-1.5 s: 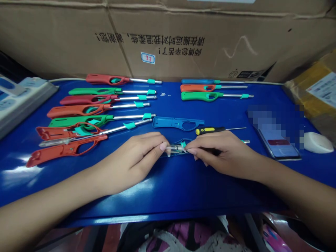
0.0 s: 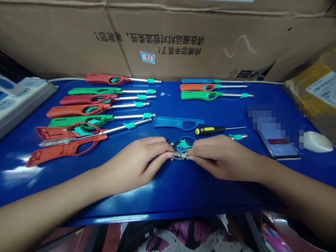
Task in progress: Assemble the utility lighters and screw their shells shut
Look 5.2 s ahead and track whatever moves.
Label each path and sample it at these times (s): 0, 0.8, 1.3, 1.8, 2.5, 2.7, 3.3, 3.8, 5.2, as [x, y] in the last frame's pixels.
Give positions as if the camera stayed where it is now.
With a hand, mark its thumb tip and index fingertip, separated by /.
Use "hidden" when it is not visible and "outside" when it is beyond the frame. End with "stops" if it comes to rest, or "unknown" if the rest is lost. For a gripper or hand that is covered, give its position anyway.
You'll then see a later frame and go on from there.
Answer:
clear plastic fuel tank: [176, 155] [176, 152] [177, 151] [177, 151] [175, 150] [175, 149] [164, 147] [165, 148] [161, 149]
left hand: [171, 156]/[176, 160] [171, 151]/[174, 156] [171, 152]/[176, 155] [171, 152]/[178, 154] [171, 151]/[177, 151] [168, 151]/[176, 148] [157, 149]/[160, 146] [161, 149]/[163, 148] [153, 148]/[156, 146]
right hand: [193, 158]/[189, 163] [194, 154]/[189, 158] [194, 153]/[189, 156] [191, 155]/[188, 155] [192, 152]/[187, 155] [192, 153]/[185, 148] [192, 151]/[184, 137] [192, 152]/[181, 139] [192, 146]/[183, 140]

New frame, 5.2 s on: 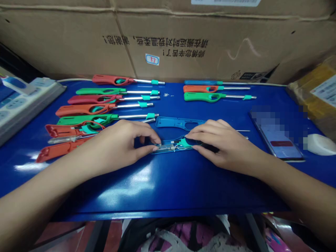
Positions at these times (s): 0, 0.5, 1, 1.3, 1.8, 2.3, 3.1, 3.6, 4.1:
blue lighter body with metal nozzle: [185, 145] [186, 144] [187, 145] [188, 144] [191, 144] [191, 143] [192, 146] [192, 146] [189, 147]
blue lighter shell cover: [180, 123] [180, 123] [180, 123] [180, 123] [181, 124] [181, 128] [183, 139] [182, 142] [179, 143]
left hand: [156, 147]/[160, 145] [169, 156]/[183, 150] [169, 154]/[179, 149] [167, 153]/[168, 142] [168, 154]/[183, 146] [167, 154]/[181, 146] [169, 147]/[180, 131] [172, 150]/[178, 137] [172, 152]/[175, 139]
right hand: [195, 146]/[186, 140] [195, 146]/[186, 141] [204, 143]/[200, 145] [203, 135]/[193, 133] [200, 134]/[197, 132] [199, 132]/[199, 133] [203, 130]/[205, 133] [207, 129]/[207, 133] [201, 148]/[201, 149]

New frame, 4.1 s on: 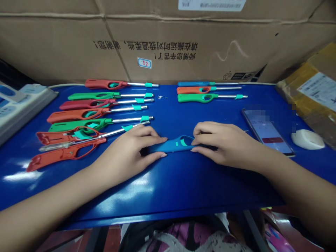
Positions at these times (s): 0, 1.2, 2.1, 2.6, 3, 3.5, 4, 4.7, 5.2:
blue lighter body with metal nozzle: [184, 148] [184, 145] [182, 145] [167, 122] [163, 120] [171, 132] [186, 149] [185, 152] [191, 153]
blue lighter shell cover: [174, 145] [174, 141] [169, 142] [155, 121] [150, 119] [158, 130] [174, 146] [173, 149] [178, 150]
black and yellow screwdriver: [215, 131] [215, 131] [215, 131] [215, 131] [215, 131] [215, 131] [218, 114] [192, 120] [183, 112]
left hand: [166, 154]/[170, 141] [164, 148]/[168, 145] [168, 150]/[174, 142] [147, 123]/[151, 121] [145, 117]/[145, 121] [155, 126]/[155, 124] [168, 152]/[174, 141] [162, 157]/[165, 146] [165, 160]/[169, 149]
right hand: [195, 149]/[195, 149] [192, 149]/[190, 138] [192, 145]/[186, 141] [217, 116]/[212, 100] [219, 109]/[214, 99] [202, 139]/[201, 129] [209, 118]/[210, 110] [193, 128]/[186, 118] [186, 120]/[177, 109]

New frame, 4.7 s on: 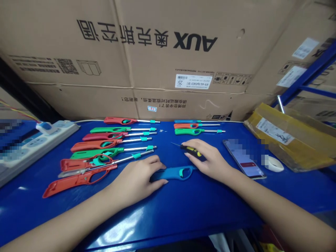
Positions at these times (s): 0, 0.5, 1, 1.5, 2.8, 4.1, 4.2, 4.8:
blue lighter body with metal nozzle: [184, 175] [188, 175] [188, 175] [192, 175] [195, 171] stops
blue lighter shell cover: [174, 173] [178, 173] [177, 174] [182, 175] [186, 172] stops
black and yellow screwdriver: [187, 149] [181, 143] [176, 141] [193, 133] [192, 147] [195, 151] [194, 152] [193, 148]
small silver screw: hidden hidden [163, 132] [165, 146] [168, 162] [169, 166] [168, 167] [166, 162]
left hand: [165, 180]/[167, 171] [168, 182]/[171, 173] [168, 183]/[171, 172] [171, 187]/[174, 176] [170, 167]/[170, 165] [168, 170]/[172, 170] [167, 170]/[172, 170] [166, 164]/[168, 165]
right hand: [188, 155]/[183, 148] [183, 149]/[177, 141] [178, 146]/[172, 139] [200, 122]/[203, 124] [198, 135]/[200, 139] [200, 140]/[205, 142] [199, 141]/[204, 143] [198, 146]/[204, 134]

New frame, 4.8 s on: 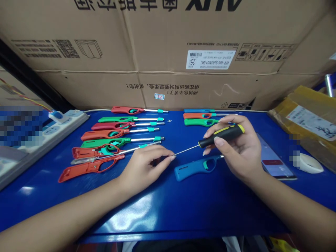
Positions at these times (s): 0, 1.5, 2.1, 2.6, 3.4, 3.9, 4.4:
black and yellow screwdriver: [208, 141] [205, 153] [200, 155] [198, 157] [200, 161] [203, 158] [201, 157]
small silver screw: [174, 155] [173, 172] [172, 173] [171, 174] [171, 174] [174, 173] [174, 173]
left hand: [174, 158]/[176, 158] [183, 183]/[188, 164] stops
right hand: [214, 139]/[222, 124] [207, 155]/[212, 136] [202, 159]/[205, 139] [197, 164]/[211, 131] [200, 165]/[202, 141] [213, 156]/[206, 134] [214, 154]/[202, 131]

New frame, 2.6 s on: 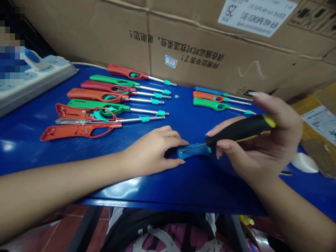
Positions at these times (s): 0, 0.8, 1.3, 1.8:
right hand: [216, 145]/[264, 102] [219, 147]/[240, 116] [240, 139]/[243, 109] [241, 138]/[240, 104]

